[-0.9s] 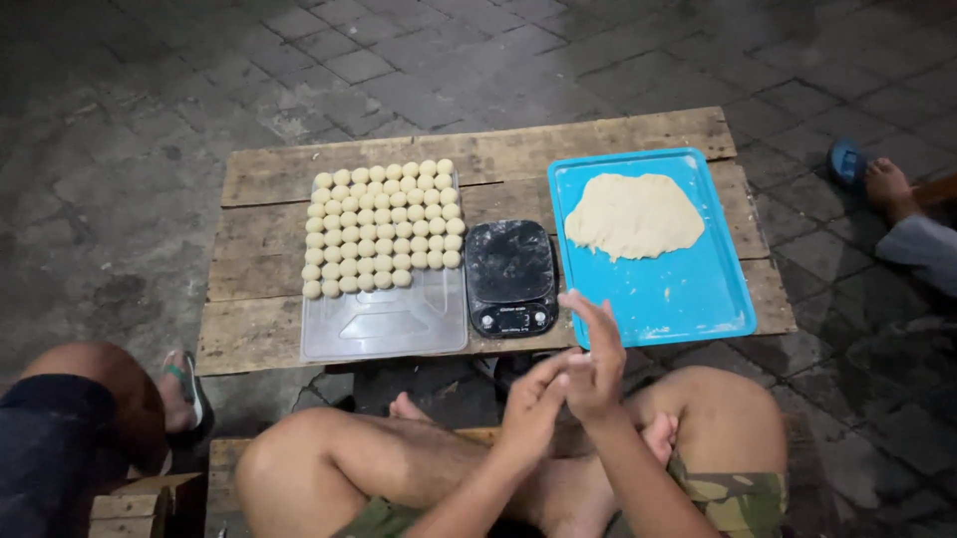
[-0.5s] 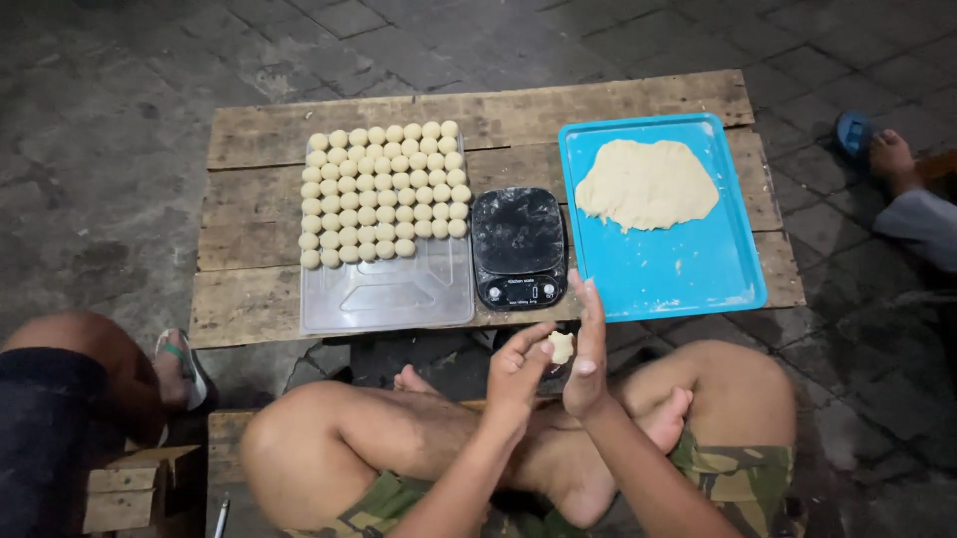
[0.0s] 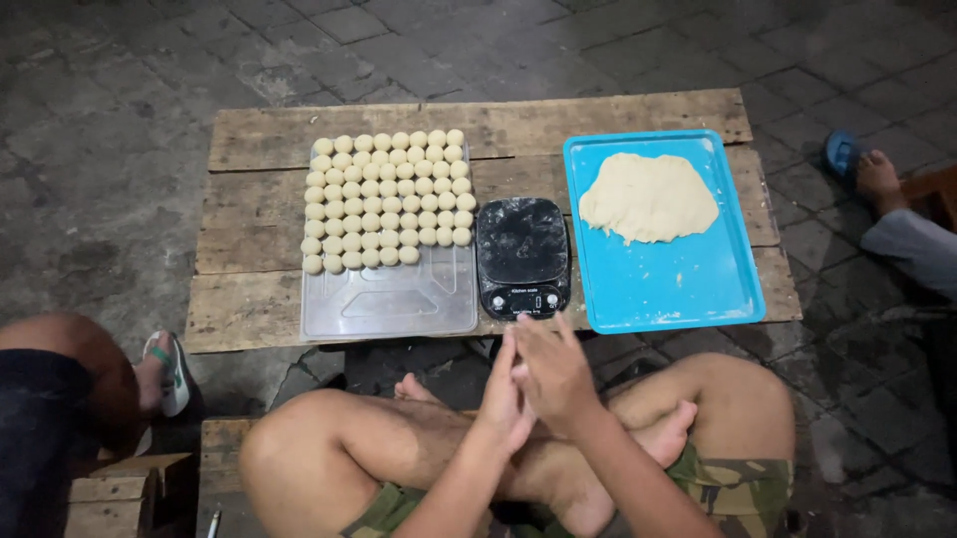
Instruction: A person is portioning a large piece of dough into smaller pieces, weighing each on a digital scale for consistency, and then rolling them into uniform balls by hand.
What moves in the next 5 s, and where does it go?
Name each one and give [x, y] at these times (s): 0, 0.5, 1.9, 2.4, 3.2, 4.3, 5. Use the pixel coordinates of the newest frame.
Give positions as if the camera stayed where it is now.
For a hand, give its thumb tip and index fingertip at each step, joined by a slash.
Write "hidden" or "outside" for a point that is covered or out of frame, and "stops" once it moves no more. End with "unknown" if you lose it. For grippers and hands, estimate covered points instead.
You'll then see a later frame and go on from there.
small dough ball: hidden hidden hidden hidden hidden [552, 398] [549, 371]
left hand: [507, 338]/[537, 329] [500, 367]/[525, 324] [465, 350]/[528, 316] [490, 373]/[526, 339] [482, 391]/[532, 350] [531, 366]/[563, 359] [522, 340]/[560, 345]
right hand: [518, 370]/[513, 333] [503, 428]/[501, 339] [471, 466]/[479, 370] [491, 416]/[510, 333] [492, 470]/[496, 389] [570, 368]/[595, 315] [551, 388]/[550, 351]

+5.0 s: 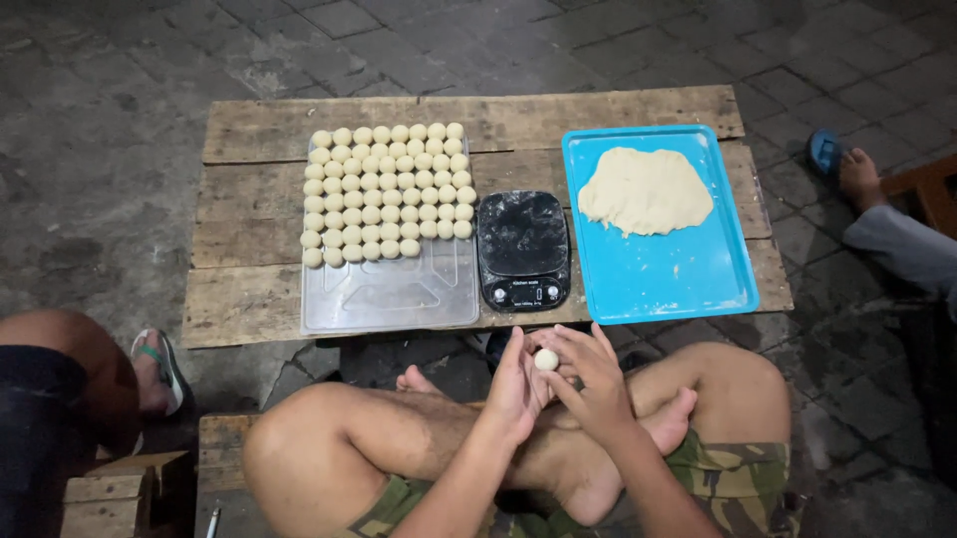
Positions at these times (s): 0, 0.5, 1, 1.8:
small dough ball: [546, 360] [546, 345] [551, 353] [429, 263]
left hand: [518, 330]/[555, 334] [553, 347]/[559, 342] [567, 363]/[562, 346] [335, 292]/[318, 274]
right hand: [548, 376]/[548, 340] [553, 368]/[553, 331] [557, 369]/[555, 339] [427, 277]/[432, 253]

